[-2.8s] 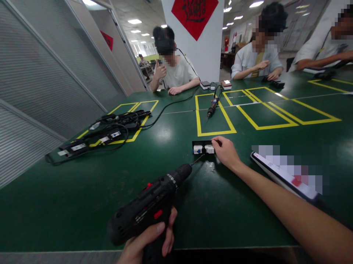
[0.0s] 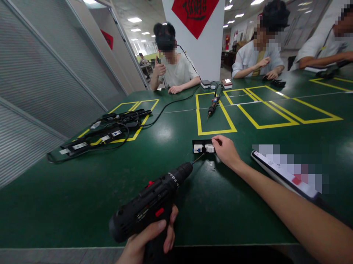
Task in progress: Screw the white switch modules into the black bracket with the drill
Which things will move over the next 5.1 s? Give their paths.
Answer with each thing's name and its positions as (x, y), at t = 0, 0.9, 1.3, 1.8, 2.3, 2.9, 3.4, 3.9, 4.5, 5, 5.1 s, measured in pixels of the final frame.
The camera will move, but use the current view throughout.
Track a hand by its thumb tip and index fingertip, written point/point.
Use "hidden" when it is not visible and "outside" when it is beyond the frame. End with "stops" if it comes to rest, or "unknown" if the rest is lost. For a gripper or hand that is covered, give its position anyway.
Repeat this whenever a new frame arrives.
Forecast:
black cordless drill: (156, 204) (155, 203) (155, 204) (157, 206) (183, 227) (213, 194) (210, 196) (212, 204) (214, 196) stops
black bracket: (203, 142) (203, 142) (203, 143) (203, 142) (200, 141) (199, 143) (200, 142) (203, 142) (199, 142) (195, 142) (196, 142)
small black retaining clip: (204, 149) (204, 149) (204, 149) (204, 149) (204, 149) (204, 149) hidden hidden (195, 149) (128, 163) (129, 164)
left hand: (165, 219)/(174, 222) (165, 219)/(174, 221) (165, 218)/(175, 221) (165, 230)/(179, 222) (166, 250)/(181, 204) (200, 197)/(207, 159) (201, 160)/(203, 142) (199, 156)/(202, 144) (194, 154)/(197, 142) (139, 163)/(136, 158) (138, 165)/(134, 159)
right hand: (215, 140)/(211, 141) (214, 140)/(211, 141) (214, 140)/(211, 141) (214, 140)/(210, 140) (223, 126)/(218, 127) (209, 140)/(209, 136) (205, 138)/(207, 136) (181, 203)/(189, 182) (203, 140)/(208, 152) stops

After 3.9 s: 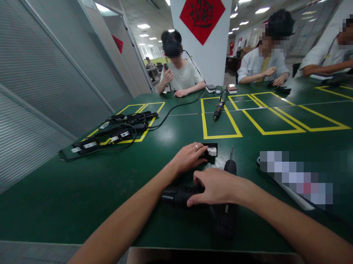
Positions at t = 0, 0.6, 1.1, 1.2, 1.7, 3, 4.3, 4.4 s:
black cordless drill: (220, 208) (221, 200) stops
black bracket: (210, 146) (207, 146) (204, 146) (205, 146) (204, 146) (205, 144) (105, 187) (100, 191)
white switch module: (211, 152) (209, 153) (205, 152) (206, 151) (205, 151) (209, 150) (210, 141) (208, 143)
small black retaining clip: hidden (203, 153) (137, 164) (138, 165) (144, 165) (141, 161) stops
left hand: (206, 160)/(209, 148) (202, 158)/(204, 146) (148, 164)/(145, 159) (147, 166)/(142, 160) (145, 168)/(149, 160) (201, 155)/(206, 149) (110, 192)/(95, 176) (105, 195)/(87, 182)
right hand: (191, 205)/(197, 185) (212, 145)/(216, 157) (212, 146)/(218, 156) (212, 146)/(218, 157) (212, 147)/(218, 156) (211, 151)/(207, 148) (215, 146)/(212, 141) (214, 147)/(211, 142)

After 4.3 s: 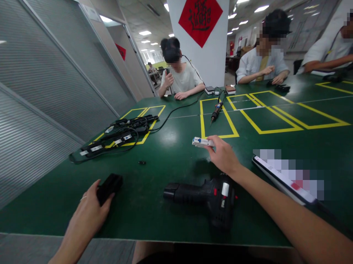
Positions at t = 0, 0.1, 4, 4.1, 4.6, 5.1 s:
black bracket: (109, 187) (105, 191) hidden (123, 180) (124, 184) (113, 188)
white switch module: (204, 142) (202, 144) hidden (116, 179) (117, 179) (116, 182)
left hand: (114, 191)/(100, 177) (109, 194)/(94, 182) unknown
right hand: (209, 147)/(206, 142) (208, 148)/(205, 143) (143, 165)/(144, 162) (141, 167)/(141, 164) (129, 170)/(130, 170) (113, 183)/(119, 183)

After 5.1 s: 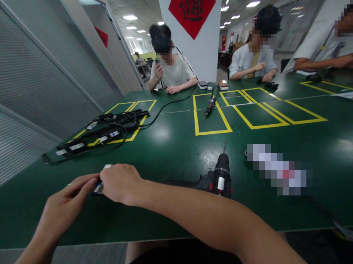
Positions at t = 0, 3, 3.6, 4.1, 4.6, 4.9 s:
black bracket: (98, 190) (100, 193) (101, 194) (107, 190) (167, 146) (199, 145)
white switch module: (101, 183) (99, 183) (100, 183) (104, 183) (167, 151) (205, 150)
small black retaining clip: hidden (97, 178) (98, 177) (102, 179) (137, 170) (154, 165)
left hand: (97, 184)/(97, 177) (91, 183)/(94, 178) (97, 178)/(102, 177) (103, 179)/(108, 178) (167, 151)/(170, 147) (203, 152)/(207, 145)

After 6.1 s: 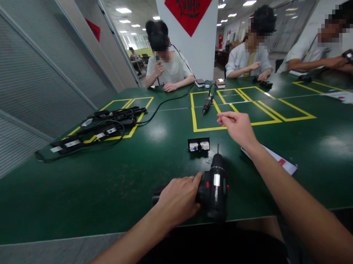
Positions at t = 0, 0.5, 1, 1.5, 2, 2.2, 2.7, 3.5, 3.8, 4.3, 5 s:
black cordless drill: (211, 191) (150, 217) (149, 192) (152, 193) (150, 197) (152, 195) (152, 194) (154, 194) (154, 192) (154, 192) (151, 183)
left hand: (195, 204)/(205, 175) (157, 236)/(170, 201) (155, 212)/(170, 194) (162, 216)/(174, 189) (163, 219)/(173, 195) (164, 218)/(174, 196) (164, 215)/(173, 194) (166, 214)/(174, 195) (166, 214)/(174, 195) (166, 213)/(174, 195) (160, 203)/(172, 184)
right hand: (224, 118)/(217, 118) (215, 132)/(211, 133) (208, 136)/(206, 140) (210, 135)/(209, 142) stops

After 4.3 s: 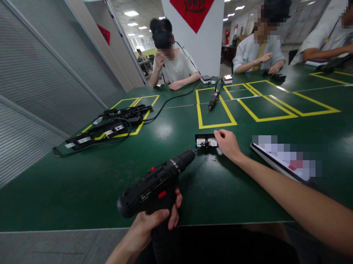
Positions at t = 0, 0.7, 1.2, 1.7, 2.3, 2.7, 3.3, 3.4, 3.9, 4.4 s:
black cordless drill: (157, 188) (152, 179) (166, 177) stops
left hand: (169, 210)/(178, 192) (162, 200)/(175, 181) (175, 196)/(187, 184) (173, 198)/(186, 184) (172, 200)/(184, 184) stops

